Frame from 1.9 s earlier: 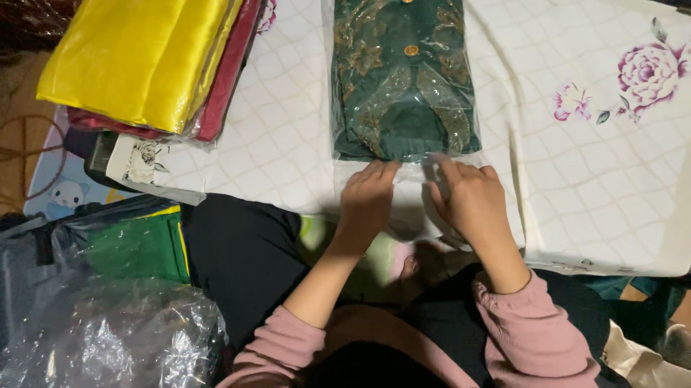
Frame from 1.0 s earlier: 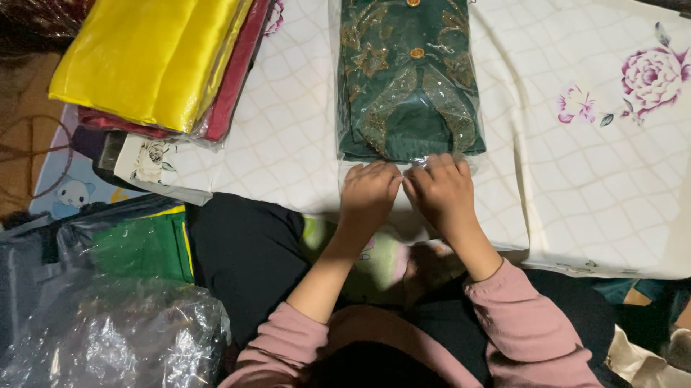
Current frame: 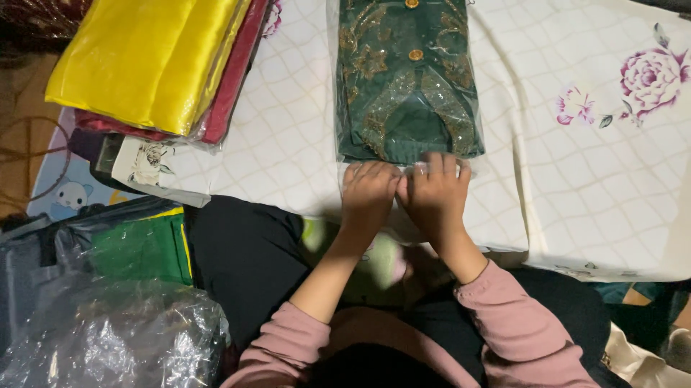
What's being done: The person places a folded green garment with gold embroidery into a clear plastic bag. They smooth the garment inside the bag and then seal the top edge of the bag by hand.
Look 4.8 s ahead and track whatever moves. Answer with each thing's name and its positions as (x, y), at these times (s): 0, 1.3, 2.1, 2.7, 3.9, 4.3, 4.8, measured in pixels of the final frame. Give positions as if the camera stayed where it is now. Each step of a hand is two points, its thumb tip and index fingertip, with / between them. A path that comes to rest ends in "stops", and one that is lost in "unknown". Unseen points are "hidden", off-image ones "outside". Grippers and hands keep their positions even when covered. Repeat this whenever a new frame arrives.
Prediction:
clear plastic bag with green embroidered garment: (409, 82) (409, 84) (409, 84) (409, 84) (407, 87) (404, 98) (404, 104)
left hand: (400, 179)/(398, 174) (421, 188)/(420, 183) (420, 188)/(415, 186) (421, 187)/(413, 185) (418, 200)/(423, 190) (410, 211)/(413, 206) (428, 224)/(437, 195)
right hand: (404, 173)/(417, 174) (428, 201)/(430, 186) (432, 195)/(430, 185) (427, 198)/(424, 197) (448, 192)/(441, 164) (458, 190)/(452, 181) (457, 211)/(453, 195)

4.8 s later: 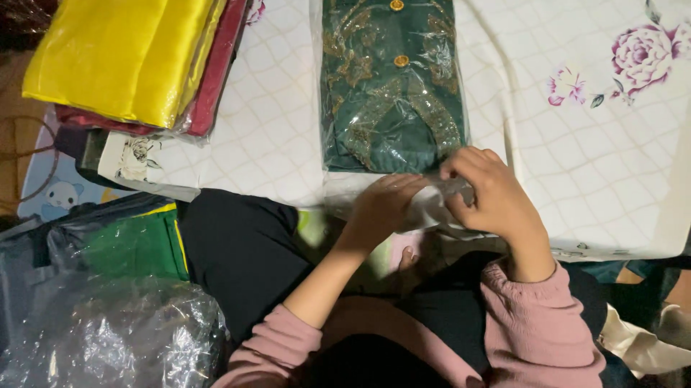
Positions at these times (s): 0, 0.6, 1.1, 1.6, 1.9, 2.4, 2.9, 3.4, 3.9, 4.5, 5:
left hand: (422, 211)/(430, 181) (423, 201)/(422, 192) (425, 208)/(421, 204) (433, 201)/(428, 191) (428, 187)/(428, 187) stops
right hand: (450, 196)/(445, 180) (446, 200)/(438, 186) (446, 208)/(444, 202) (448, 198)/(447, 191) (446, 188)/(450, 186) (451, 199)/(453, 191) (450, 204)/(443, 191) (446, 200)/(441, 189) (434, 193)/(437, 185) (447, 185)/(443, 186) (445, 191)/(447, 185)

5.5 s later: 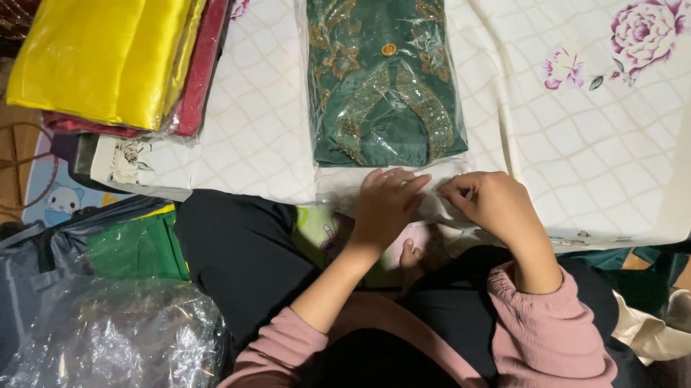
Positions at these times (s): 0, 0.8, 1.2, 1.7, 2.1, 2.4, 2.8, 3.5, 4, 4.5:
left hand: (425, 195)/(431, 179) (427, 193)/(423, 188) (428, 227)/(428, 214) (346, 192)/(350, 196) (387, 237)/(389, 233) (412, 214)/(420, 205) (414, 187)/(419, 179) (426, 185)/(433, 195) (421, 182)/(420, 204) (418, 191)/(418, 207)
right hand: (455, 195)/(452, 196) (450, 199)/(443, 183) (418, 187)/(422, 152) (445, 183)/(447, 187) (462, 178)/(477, 180) (453, 208)/(444, 192) (441, 192)/(439, 187) (447, 186)/(444, 182) (454, 191)/(447, 179) (442, 206)/(433, 197)

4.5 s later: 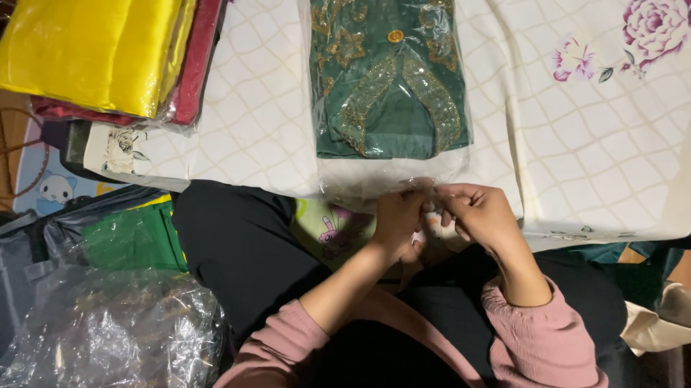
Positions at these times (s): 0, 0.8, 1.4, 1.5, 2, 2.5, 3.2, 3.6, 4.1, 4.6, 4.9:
left hand: (423, 186)/(422, 202) (423, 187)/(421, 205) (435, 190)/(432, 218) (441, 210)/(429, 236) (443, 179)/(446, 195) (438, 183)/(433, 182) (435, 154)/(430, 165) (444, 162)/(435, 171) (443, 164)/(432, 174) (439, 155)/(430, 162) (437, 158)/(428, 162)
right hand: (449, 202)/(439, 192) (440, 196)/(436, 191) (443, 196)/(437, 193) (446, 199)/(440, 195) (445, 194)/(435, 196) (441, 195)/(435, 194) (439, 199)/(436, 203) (436, 205)/(431, 218) (459, 176)/(434, 197) (440, 192)/(432, 199) (472, 195)/(463, 197)

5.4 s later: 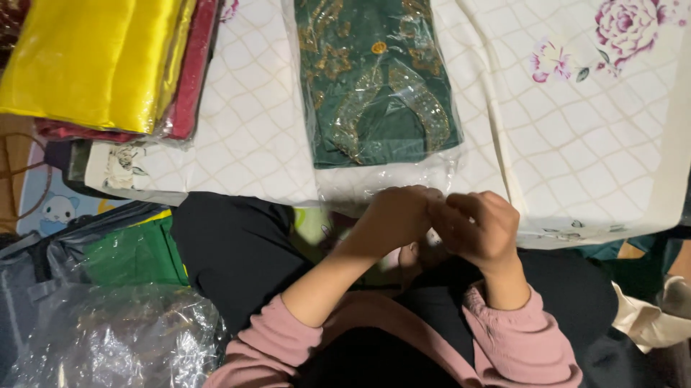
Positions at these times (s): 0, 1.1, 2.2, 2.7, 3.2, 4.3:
clear plastic bag with green embroidered garment: (378, 80) (372, 82) (372, 85) (354, 86) (356, 77) (355, 72)
left hand: (436, 213)/(428, 213) (421, 219)/(416, 211) (331, 206)/(343, 198) (335, 201)/(333, 197) (319, 169)/(326, 164) (303, 147)/(303, 146)
right hand: (436, 201)/(442, 201) (389, 251)/(395, 214) (397, 197)/(394, 192) (369, 212)/(372, 188) (363, 175)/(366, 170) (341, 142)/(351, 141)

